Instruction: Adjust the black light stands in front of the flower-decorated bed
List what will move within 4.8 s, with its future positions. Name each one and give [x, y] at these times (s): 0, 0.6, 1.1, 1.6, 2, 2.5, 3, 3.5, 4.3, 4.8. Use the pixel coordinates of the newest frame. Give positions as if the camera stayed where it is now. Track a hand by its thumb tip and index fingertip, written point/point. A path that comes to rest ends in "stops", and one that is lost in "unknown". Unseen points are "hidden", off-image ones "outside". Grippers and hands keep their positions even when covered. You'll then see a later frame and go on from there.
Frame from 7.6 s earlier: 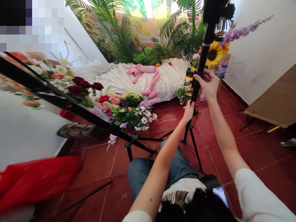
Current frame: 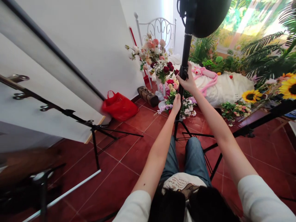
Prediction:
black light stand with rounded lamp: [183, 73] [182, 90] [181, 92] stops
right hand: [175, 75]/[180, 60] [175, 91]/[179, 81] [185, 102]/[183, 98] [184, 96]/[183, 97] [183, 96]/[186, 96] [181, 98]/[182, 99] [186, 99]/[182, 99] [184, 98]/[186, 100] [234, 141]/[233, 139] [254, 144]/[254, 144]

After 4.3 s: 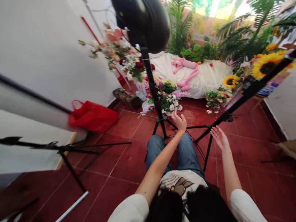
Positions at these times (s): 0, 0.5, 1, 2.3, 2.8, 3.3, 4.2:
black light stand with boxy LED lamp: [252, 90] [247, 89] [247, 89] [246, 89] [235, 102] stops
left hand: [181, 114]/[177, 110] [238, 105]/[236, 106] [237, 104]/[235, 110] [238, 105]/[235, 109] [236, 110]/[232, 104] [237, 112]/[234, 104] [238, 111]/[235, 107]
right hand: [218, 129]/[217, 127] [235, 128]/[235, 128] [231, 118]/[231, 122] unknown

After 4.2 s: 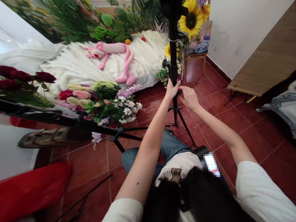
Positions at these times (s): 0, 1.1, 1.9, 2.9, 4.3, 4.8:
black light stand with rounded lamp: [53, 118] [53, 118] [53, 118] [37, 115] [48, 113] [48, 113]
right hand: [180, 94]/[177, 89] [180, 89]/[184, 88] [177, 90]/[179, 87] [177, 94]/[184, 95] [80, 112]/[78, 104] [76, 110]/[80, 105]

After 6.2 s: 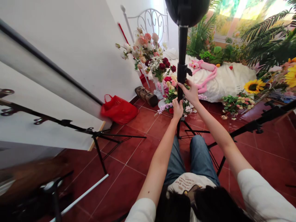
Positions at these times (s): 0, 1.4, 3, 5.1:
right hand: [178, 83]/[179, 80] [183, 94]/[188, 95] [184, 95]/[186, 98] [245, 138]/[245, 135]

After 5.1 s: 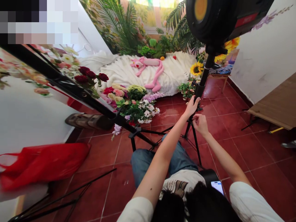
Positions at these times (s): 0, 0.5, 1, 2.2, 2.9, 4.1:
black light stand with boxy LED lamp: hidden [200, 90] [202, 82] [205, 72] stops
right hand: [195, 119]/[193, 117] [196, 96]/[203, 89] [197, 86]/[202, 78] [198, 111]/[201, 106] [202, 107]/[204, 109] [197, 107]/[204, 105]

